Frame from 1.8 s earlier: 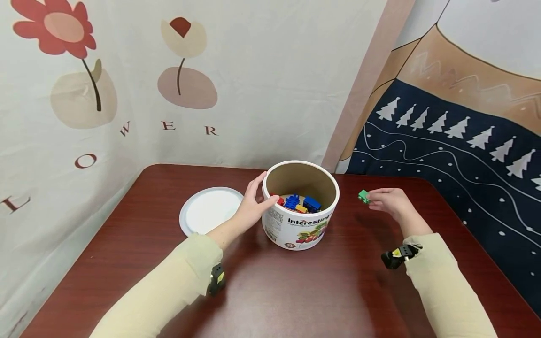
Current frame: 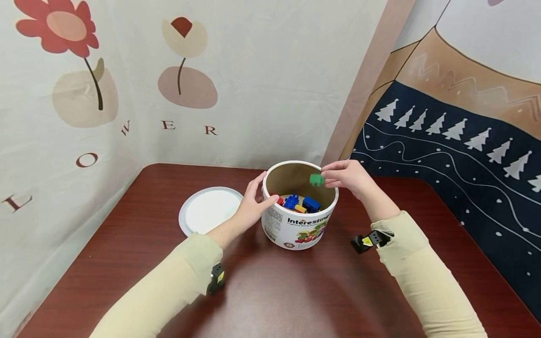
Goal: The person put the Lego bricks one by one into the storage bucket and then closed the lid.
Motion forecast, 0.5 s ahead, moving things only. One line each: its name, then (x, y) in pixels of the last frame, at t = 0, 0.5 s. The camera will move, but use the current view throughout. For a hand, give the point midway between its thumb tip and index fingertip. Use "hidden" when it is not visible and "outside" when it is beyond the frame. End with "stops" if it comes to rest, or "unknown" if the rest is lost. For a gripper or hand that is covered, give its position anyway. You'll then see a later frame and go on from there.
green Lego brick: (316, 179) (289, 201)
right hand: (315, 172) (300, 157)

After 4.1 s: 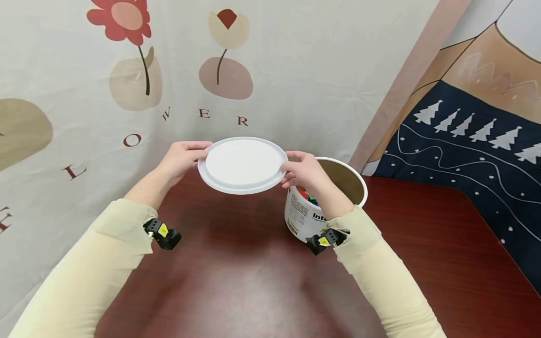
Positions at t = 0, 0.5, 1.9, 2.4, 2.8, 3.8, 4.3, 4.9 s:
round white bucket lid: (243, 164) (264, 166) (318, 173) (332, 172) (334, 162) (334, 154) (331, 168) (331, 180)
left hand: (203, 148) (224, 150) (274, 157) (287, 162) (289, 156) (288, 146) (286, 155) (289, 168)
right hand: (272, 161) (293, 163) (347, 170) (362, 165) (361, 163) (365, 152) (359, 162) (357, 176)

